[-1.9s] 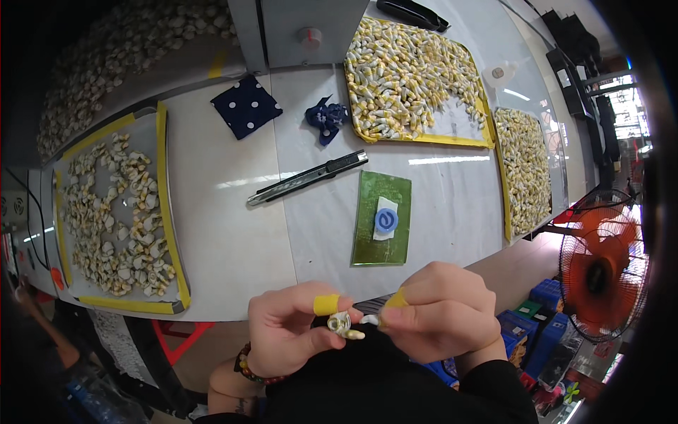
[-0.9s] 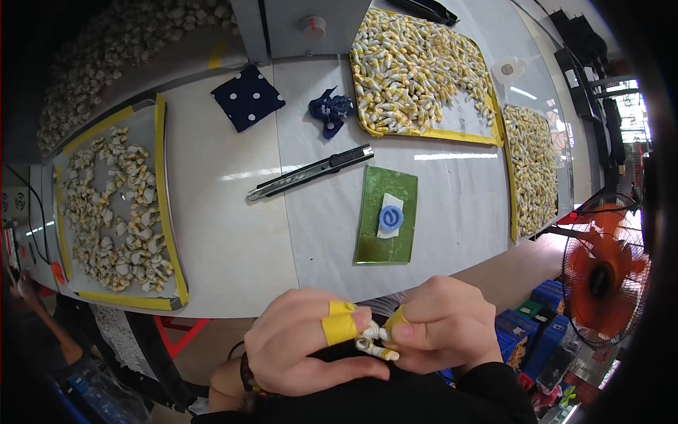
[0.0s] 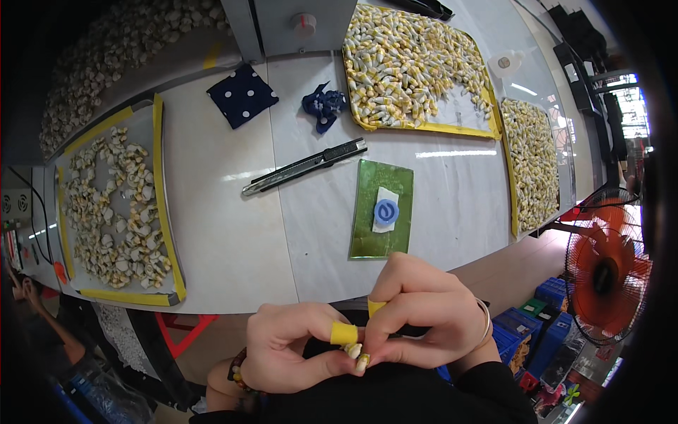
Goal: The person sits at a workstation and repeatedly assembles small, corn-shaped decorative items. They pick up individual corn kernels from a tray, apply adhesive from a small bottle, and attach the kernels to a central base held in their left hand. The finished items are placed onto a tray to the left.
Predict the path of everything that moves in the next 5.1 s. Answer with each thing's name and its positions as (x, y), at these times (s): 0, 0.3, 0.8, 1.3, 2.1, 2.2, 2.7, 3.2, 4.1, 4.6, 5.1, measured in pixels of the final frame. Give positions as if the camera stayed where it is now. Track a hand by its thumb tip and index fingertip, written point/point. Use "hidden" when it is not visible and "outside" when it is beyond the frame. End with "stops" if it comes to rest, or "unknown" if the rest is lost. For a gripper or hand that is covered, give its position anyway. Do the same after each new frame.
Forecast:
white and gold figurine body: (353, 353) (358, 351) (364, 348) (366, 345) (246, 353) (145, 261) hidden hidden hidden hidden hidden
small translucent glue bottle: (505, 64) (505, 64) (505, 64) (505, 64) (505, 64) (505, 64) (505, 64) (505, 64) (461, 238) (453, 244) (452, 243)
small white and yellow kernel-shaped piece: (356, 349) (361, 348) (367, 344) (373, 335) hidden hidden hidden hidden hidden hidden hidden
left hand: (357, 362)/(354, 341) (361, 361)/(357, 345) (361, 364)/(359, 336) (357, 378)/(362, 333) (270, 377)/(243, 337) (150, 281)/(126, 249) (151, 62)/(144, 45) (233, 330)/(265, 310) (259, 366)/(306, 342) (264, 374)/(303, 338) (264, 374)/(300, 337)
right hand: (371, 357)/(375, 344) (369, 357)/(379, 345) (366, 363)/(382, 343) (386, 355)/(387, 332) (405, 330)/(416, 293) (419, 304)/(431, 274) (434, 289)/(444, 275) (500, 143)/(508, 125) (456, 252)/(461, 222) (447, 259)/(458, 234) (448, 258)/(460, 234)

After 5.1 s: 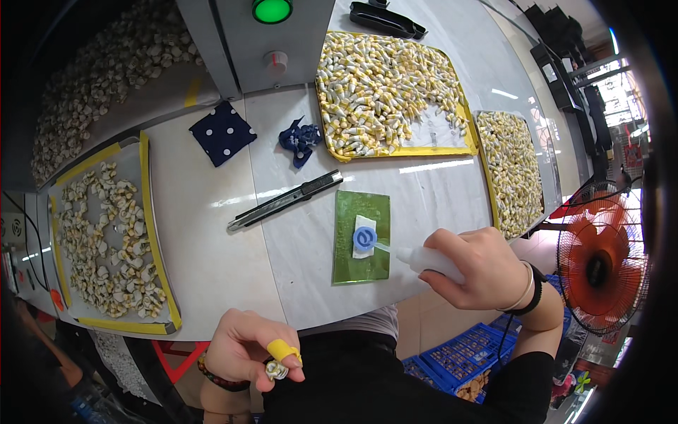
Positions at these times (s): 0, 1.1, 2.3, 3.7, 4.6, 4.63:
white and gold figurine body: (275, 370) (270, 362) (284, 369) (290, 358) (336, 346) (336, 346)
small translucent glue bottle: (431, 262) (443, 223) (478, 79) stops
small white and yellow kernel-shaped piece: hidden hidden (437, 110) (375, 241) (338, 339) (338, 339)
left hand: (259, 394)/(290, 359) (253, 381)/(286, 348) (273, 389)/(293, 352) (274, 382)/(300, 341) (309, 340)/(343, 342) (310, 340)/(344, 342)
right hand: (429, 276)/(439, 253) (441, 241)/(444, 212) (443, 116)/(442, 106) (391, 246)/(389, 239) (367, 334)/(355, 321) (365, 335)/(354, 323)

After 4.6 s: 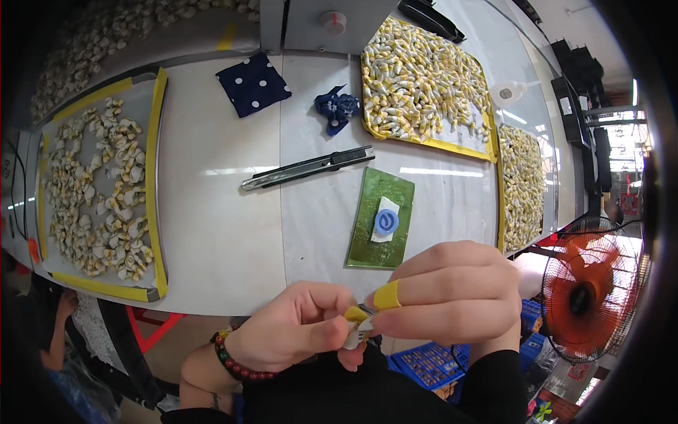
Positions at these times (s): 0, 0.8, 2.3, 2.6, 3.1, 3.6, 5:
white and gold figurine body: (354, 334) (376, 339) (313, 328) (313, 329) (350, 345) (358, 354) (359, 356)
small white and yellow kernel-shaped piece: (367, 325) (379, 327) (332, 338) (334, 339) (372, 354) (377, 363) (363, 365)
small white and yellow kernel-shaped piece: hidden hidden (404, 226) (393, 218) (396, 306) (370, 346) (351, 348)
left hand: (331, 324)/(359, 330) (365, 334)/(376, 323) (312, 355)/(321, 306) (316, 356)/(319, 307) (358, 359)/(343, 328) (361, 359)/(346, 344) (360, 368)/(359, 334)
right hand: (394, 323)/(390, 307) (394, 328)/(400, 313) (423, 236)/(416, 228) (416, 229)/(405, 221) (407, 299)/(409, 296) (374, 338)/(386, 336) (382, 361)/(379, 348)

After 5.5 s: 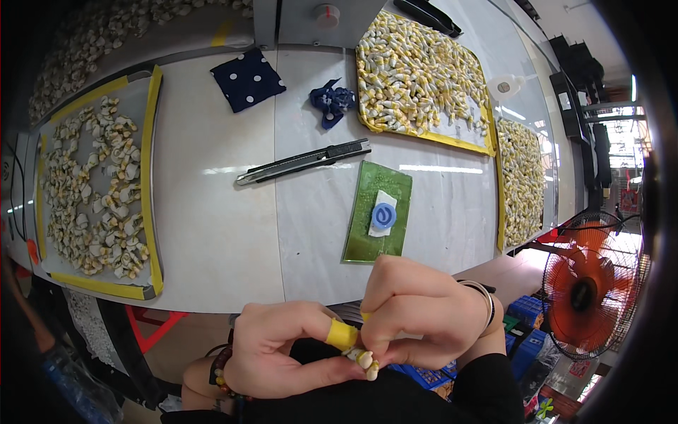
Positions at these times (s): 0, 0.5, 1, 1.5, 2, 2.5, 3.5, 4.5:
white and gold figurine body: (359, 356) (113, 233) hidden hidden hidden hidden hidden hidden
white and gold figurine body: hidden hidden hidden (299, 391) (293, 332) (320, 336) (352, 338) (347, 341)
small white and yellow kernel-shaped piece: (372, 371) (132, 229) hidden hidden hidden hidden hidden hidden
small white and yellow kernel-shaped piece: hidden hidden hidden hidden (407, 220) (390, 220) (356, 327) (371, 349)
left hand: (359, 370)/(350, 343) (100, 235)/(86, 193) (99, 64)/(91, 57) (299, 417)/(310, 385) (270, 341)/(307, 317) (318, 362)/(319, 315) (335, 325)/(351, 330) (353, 355)/(344, 323)
right hand: (369, 363)/(370, 348) (401, 354)/(403, 323) (441, 299)/(454, 290) (466, 129)/(463, 121) (435, 222)/(423, 215) (409, 229)/(405, 220) (378, 323)/(375, 316) (519, 191)/(520, 181)

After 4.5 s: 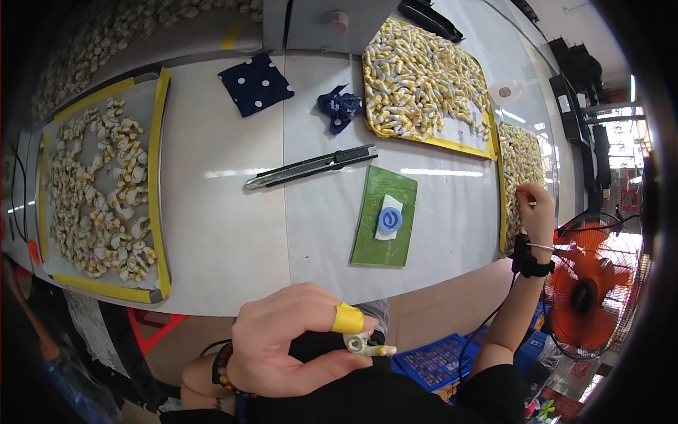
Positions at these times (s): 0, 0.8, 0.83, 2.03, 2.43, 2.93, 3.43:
white and gold figurine body: (357, 342) (341, 338) (339, 337) (349, 346) (363, 358) (367, 358) (355, 348)
small white and yellow kernel-shaped piece: (381, 350) (365, 346) (363, 344) (371, 357) (383, 368) (386, 367) (355, 364)
small white and yellow kernel-shaped piece: hidden (408, 228) (407, 224) (377, 338) (373, 349) (376, 348) (370, 361)
left hand: (363, 356)/(355, 325) (351, 355)/(338, 319) (350, 354)/(336, 318) (360, 371)/(342, 330) (360, 367)/(363, 343) (365, 367)/(366, 342) (358, 356)/(351, 323)
right hand: (521, 194)/(522, 184) (430, 235)/(425, 229) (426, 234)/(423, 227) (384, 327)/(390, 324) (374, 344)/(386, 343) (380, 345)/(388, 340) (378, 348)/(374, 339)

